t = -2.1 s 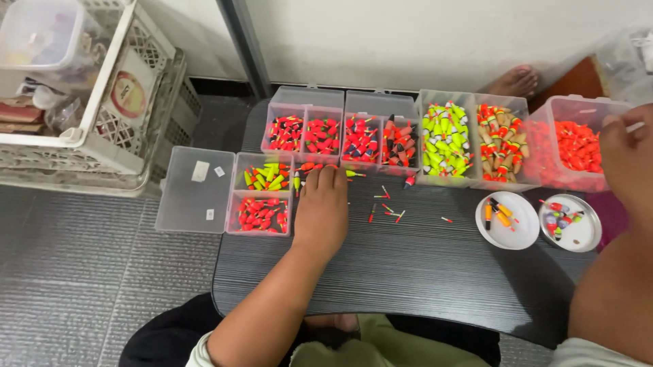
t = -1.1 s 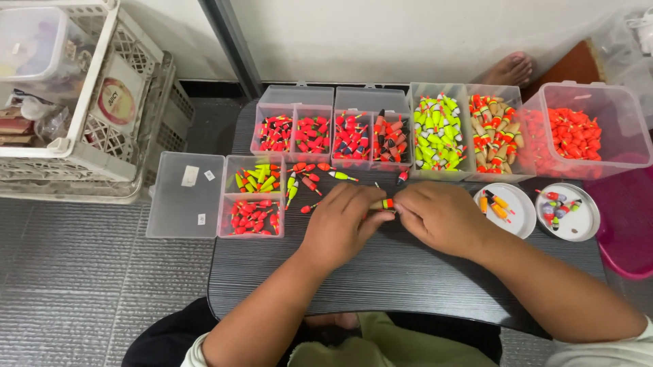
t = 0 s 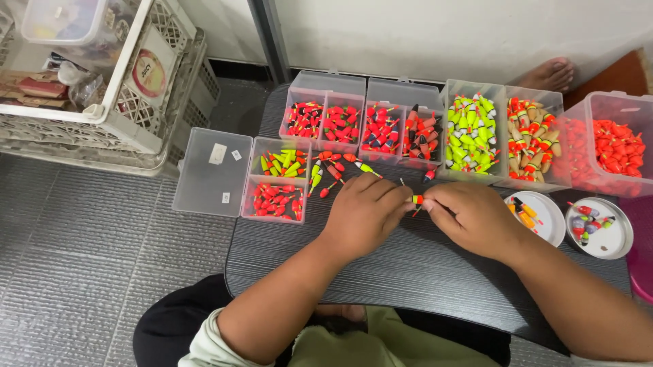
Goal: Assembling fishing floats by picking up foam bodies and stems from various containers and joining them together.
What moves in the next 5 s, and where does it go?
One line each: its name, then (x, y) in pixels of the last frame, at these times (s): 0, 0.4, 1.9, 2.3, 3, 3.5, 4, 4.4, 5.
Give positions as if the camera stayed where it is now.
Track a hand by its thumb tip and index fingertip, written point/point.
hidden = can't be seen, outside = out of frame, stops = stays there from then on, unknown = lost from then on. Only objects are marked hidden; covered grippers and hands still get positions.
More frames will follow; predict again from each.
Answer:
round red and black float: (431, 174) (431, 174) hidden hidden (411, 200) (409, 195) (409, 193) hidden hidden
small red float: (324, 193) (324, 193) (324, 193) (324, 193) (324, 193) (324, 193) (324, 193) (324, 193) (335, 218)
left hand: (411, 204)/(409, 193) (408, 202)/(405, 192) (381, 199)/(391, 188) (396, 199)/(398, 181) (402, 204)/(402, 202) (397, 199)/(399, 199) (397, 202)/(396, 197) (410, 284)/(427, 273) (399, 271)/(409, 256)
right hand: (428, 202)/(423, 204) (427, 201)/(420, 199) (442, 184)/(428, 172) (410, 203)/(409, 183) (413, 194)/(409, 194) (410, 203)/(408, 187) (410, 196)/(410, 188) (366, 142)/(368, 120) (377, 211)/(399, 220)

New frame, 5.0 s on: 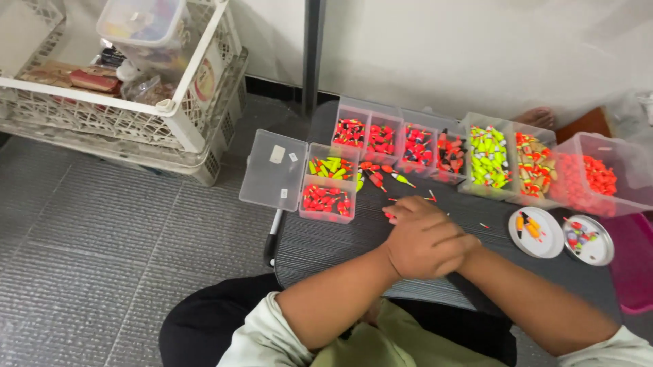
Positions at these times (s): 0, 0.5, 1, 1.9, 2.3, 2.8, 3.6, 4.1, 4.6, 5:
small red float: (390, 215) (417, 207) (442, 200) (453, 206) (381, 201) hidden hidden hidden hidden hidden
long red float with black tip: (377, 181) (377, 181) (377, 181) (377, 181) (377, 181) hidden hidden (401, 235) (416, 229) (419, 228)
neon yellow float: (359, 185) (359, 185) (359, 185) (359, 185) (359, 185) (381, 191) (454, 213) (557, 215) stops
left hand: (468, 252)/(472, 241) (443, 200)/(437, 196) (449, 200)/(436, 205) (460, 211)/(456, 201) (379, 208)/(378, 197) (401, 185)/(397, 187) (406, 257)/(394, 224) (417, 243)/(405, 235) (424, 236)/(417, 229) (423, 235)/(423, 226)
right hand: (434, 208)/(447, 219) (438, 204)/(436, 196) (440, 202)/(438, 205) (461, 198)/(456, 210) (450, 210)/(444, 217) (446, 214)/(443, 216) (439, 213)/(437, 207) (431, 237)/(426, 230) (436, 224)/(436, 231) (437, 223)/(436, 234)

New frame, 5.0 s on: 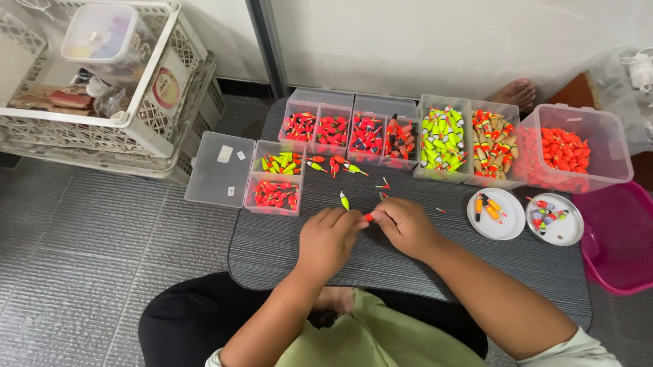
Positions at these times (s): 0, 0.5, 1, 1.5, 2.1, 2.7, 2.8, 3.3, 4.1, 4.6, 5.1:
neon yellow float: (345, 202) (345, 202) (345, 202) (345, 202) (354, 203) (376, 206) (377, 206) (375, 207) (417, 209) (486, 151) hidden
neon yellow float: (353, 168) (353, 168) (353, 168) (353, 168) (353, 168) (353, 168) (353, 168) (353, 168) (353, 168) (357, 174) (377, 190)
left hand: (360, 225)/(360, 216) (363, 223)/(359, 212) (361, 219)/(357, 210) (356, 221)/(354, 209) (356, 218)/(350, 206) (353, 220)/(353, 215) (351, 219)/(353, 213) (353, 219)/(353, 213) (367, 212)/(369, 207) (348, 179)/(350, 167) (379, 193)/(372, 188)
right hand: (373, 212)/(377, 222) (375, 210)/(378, 220) (373, 214)/(371, 221) (404, 166)/(411, 148) (367, 210)/(368, 203) (364, 220)/(366, 203) (367, 216)/(366, 206) (367, 215)/(367, 206) (377, 209)/(380, 200) (426, 162)/(436, 150) (385, 191)/(382, 189)

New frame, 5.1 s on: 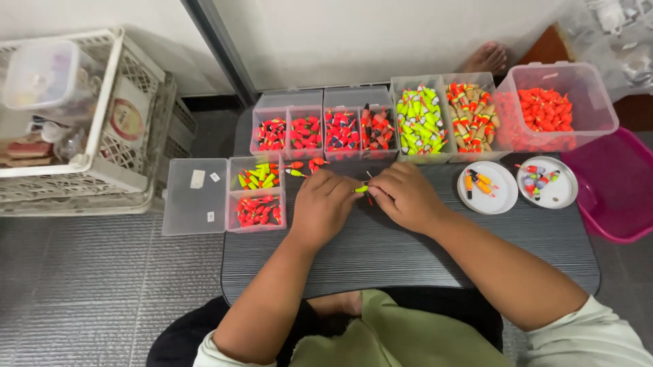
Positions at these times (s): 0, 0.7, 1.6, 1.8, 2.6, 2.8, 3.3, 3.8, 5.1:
neon yellow float: (295, 172) (295, 172) (295, 172) (295, 172) (326, 183) (333, 186) (353, 192) (365, 189) (367, 188)
small red float: (296, 165) (296, 165) (296, 165) (296, 165) (331, 181) (337, 191) (354, 215) hidden hidden
left hand: (364, 192)/(356, 189) (361, 188)/(358, 180) (364, 189)/(361, 178) (356, 189)/(341, 160) (343, 199)/(314, 168) (344, 203)/(316, 170) (357, 221)/(339, 172) (353, 192)/(354, 193) (355, 190)/(355, 188)
right hand: (370, 188)/(368, 187) (372, 187)/(369, 190) (373, 186)/(371, 186) (421, 147)/(420, 149) (405, 155)/(402, 144) (396, 162)/(390, 150) (361, 197)/(359, 188) (364, 191)/(361, 181) (368, 190)/(367, 182)

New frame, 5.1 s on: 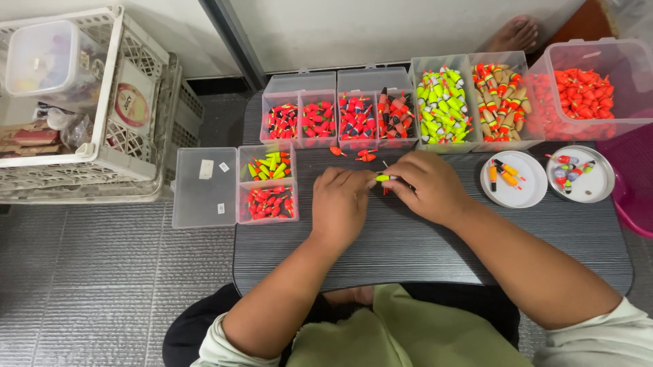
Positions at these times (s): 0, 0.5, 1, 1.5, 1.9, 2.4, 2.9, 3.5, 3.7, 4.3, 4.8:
neon yellow float: (384, 177) (387, 181) (441, 134) hidden hidden hidden hidden hidden hidden hidden hidden
small red float: hidden hidden (314, 186) (338, 185) (357, 184) (382, 184) (390, 179) (386, 179) (389, 181) (389, 183) hidden
left hand: (372, 180)/(372, 179) (378, 184)/(378, 174) (331, 229)/(315, 200) (321, 184)/(312, 158) (330, 180)/(332, 163) (377, 188)/(370, 146) (381, 182)/(383, 180) (378, 181)/(379, 183) (380, 182)/(380, 183) (380, 183)/(379, 184) (287, 202)/(275, 192)
right hand: (386, 180)/(385, 172) (389, 180)/(390, 174) (432, 137)/(440, 119) (418, 150)/(419, 138) (412, 159)/(412, 147) (382, 188)/(377, 178) (387, 180)/(391, 177) (387, 183)/(385, 175) (387, 182)/(386, 177) (388, 184)/(390, 178) (388, 188)/(384, 178)

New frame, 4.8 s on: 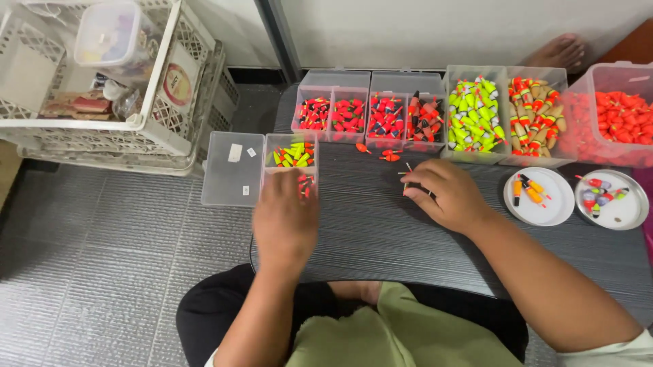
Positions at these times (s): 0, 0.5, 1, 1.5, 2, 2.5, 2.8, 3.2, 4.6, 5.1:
orange float: (362, 148) (377, 161) (392, 174) (401, 180) (403, 177) (405, 174) (473, 129) hidden hidden hidden
orange float: (393, 158) (393, 158) (393, 158) (393, 158) (393, 158) (393, 158) (393, 158) (397, 165) (409, 175) (411, 179)
left hand: (308, 188)/(298, 177) (362, 162)/(359, 151) (393, 180)/(391, 169) (406, 185)/(395, 179) (401, 184)/(399, 171) (401, 178)/(399, 168) (390, 171)/(387, 154) (385, 170)/(382, 162) (398, 175)/(400, 176) (401, 179)/(403, 179)
right hand: (406, 187)/(403, 177) (407, 189)/(405, 180) (406, 183)/(403, 170) (411, 179)/(404, 181) (413, 175)/(403, 180) (417, 174)/(408, 175) (487, 144)/(487, 140) (598, 120)/(599, 109) (408, 183)/(408, 166) (410, 183)/(409, 173)

